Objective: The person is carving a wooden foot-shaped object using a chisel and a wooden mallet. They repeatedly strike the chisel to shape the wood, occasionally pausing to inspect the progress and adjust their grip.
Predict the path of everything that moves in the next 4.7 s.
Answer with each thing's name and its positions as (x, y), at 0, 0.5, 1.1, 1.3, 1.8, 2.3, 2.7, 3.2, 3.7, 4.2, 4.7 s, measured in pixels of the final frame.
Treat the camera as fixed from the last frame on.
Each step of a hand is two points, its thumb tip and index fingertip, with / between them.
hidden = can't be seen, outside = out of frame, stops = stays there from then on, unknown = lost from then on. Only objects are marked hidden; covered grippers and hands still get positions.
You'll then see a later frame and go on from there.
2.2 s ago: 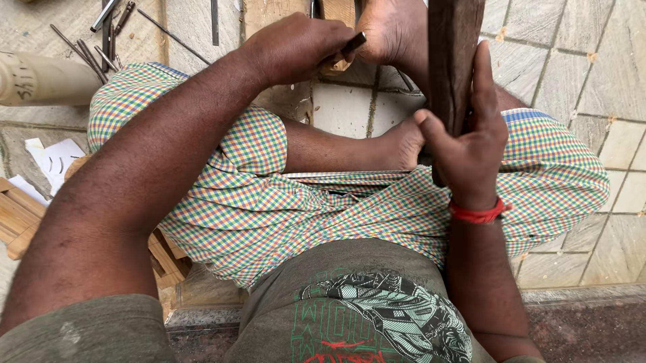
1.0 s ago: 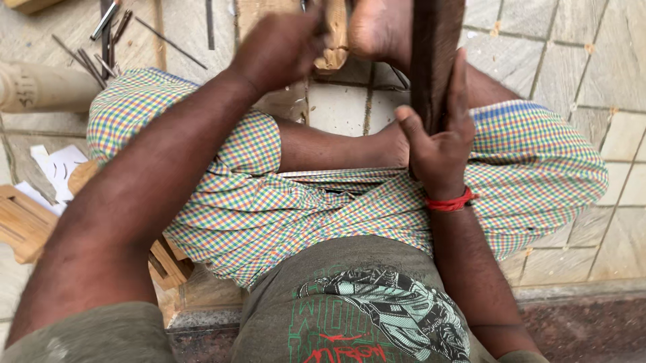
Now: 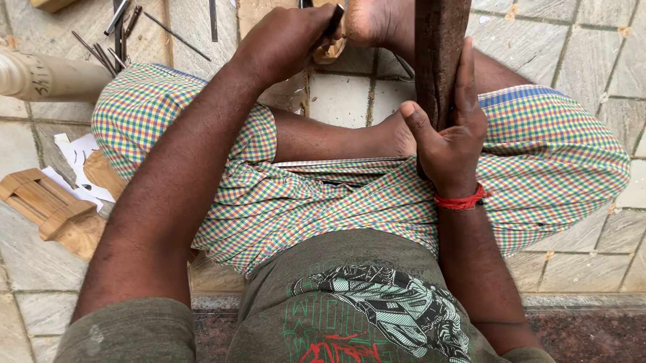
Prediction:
dark wooden mallet: (439, 58) (382, 52) (435, 35) (455, 45) (429, 41) (313, 14) (340, 39) (349, 51) (351, 47) (492, 28) (493, 36)
flat steel chisel: (333, 23) (330, 29) (326, 36) (276, 3) (294, 29) hidden hidden hidden hidden (275, 52) (288, 45)
left hand: (324, 36)/(327, 23) (323, 40)/(335, 32) (319, 44)/(318, 42) (305, 10)/(302, 0) (314, 26)/(314, 16) (308, 43)/(300, 50) (316, 49)/(312, 35) (322, 52)/(324, 42) (321, 56)/(324, 48) (299, 45)/(289, 22) (307, 43)/(292, 15)
right hand: (402, 106)/(471, 49) (363, 110)/(413, 45) (400, 93)/(463, 35) (419, 82)/(481, 35) (399, 89)/(460, 30) (379, 73)/outside (361, 52)/(347, 19) (357, 65)/(342, 31) (364, 66)/(351, 26) (477, 9)/(477, 6) outside/(496, 4)

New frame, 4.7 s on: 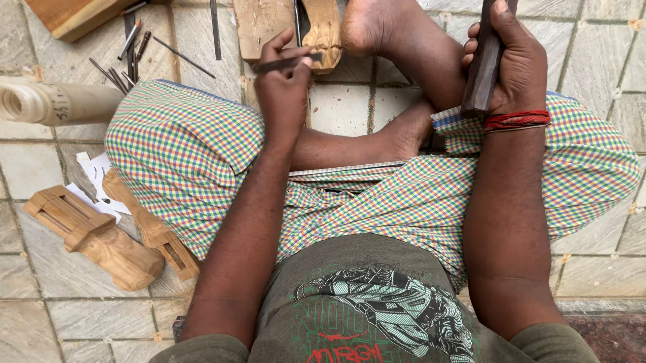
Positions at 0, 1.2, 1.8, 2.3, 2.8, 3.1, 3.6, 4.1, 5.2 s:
dark wooden mallet: (489, 45) (440, 54) (389, 52) (352, 51) (349, 49) (418, 46) (472, 64) (445, 61) (347, 33)
flat steel chisel: (287, 64) hidden (342, 40) hidden hidden hidden (308, 30) (308, 33) hidden
right hand: (504, 6)/(490, 13) (411, 82)/(450, 18) (371, 106)/(409, 39) (358, 110)/(393, 48) (358, 114)/(388, 52) (395, 101)/(449, 39) (445, 83)/(503, 40) (409, 93)/(469, 23) (382, 64)/(363, 14)

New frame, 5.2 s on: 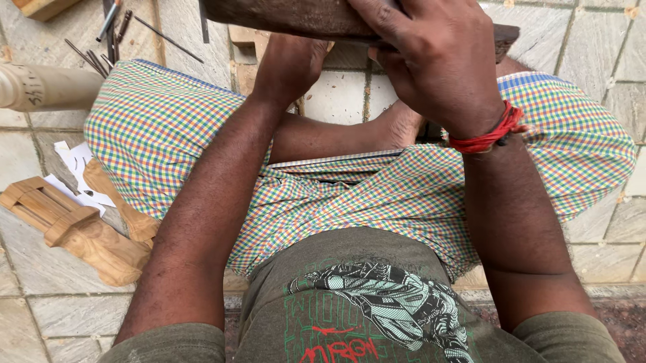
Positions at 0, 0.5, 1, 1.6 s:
dark wooden mallet: (343, 18) (343, 21) (373, 37) (373, 49)
left hand: (328, 32)/(323, 26) (329, 41)/(328, 26) (326, 46)/(327, 39) (325, 43)/(327, 36)
right hand: (381, 51)/outside (390, 50)/(366, 5) (395, 53)/(377, 9) (400, 55)/(380, 25)

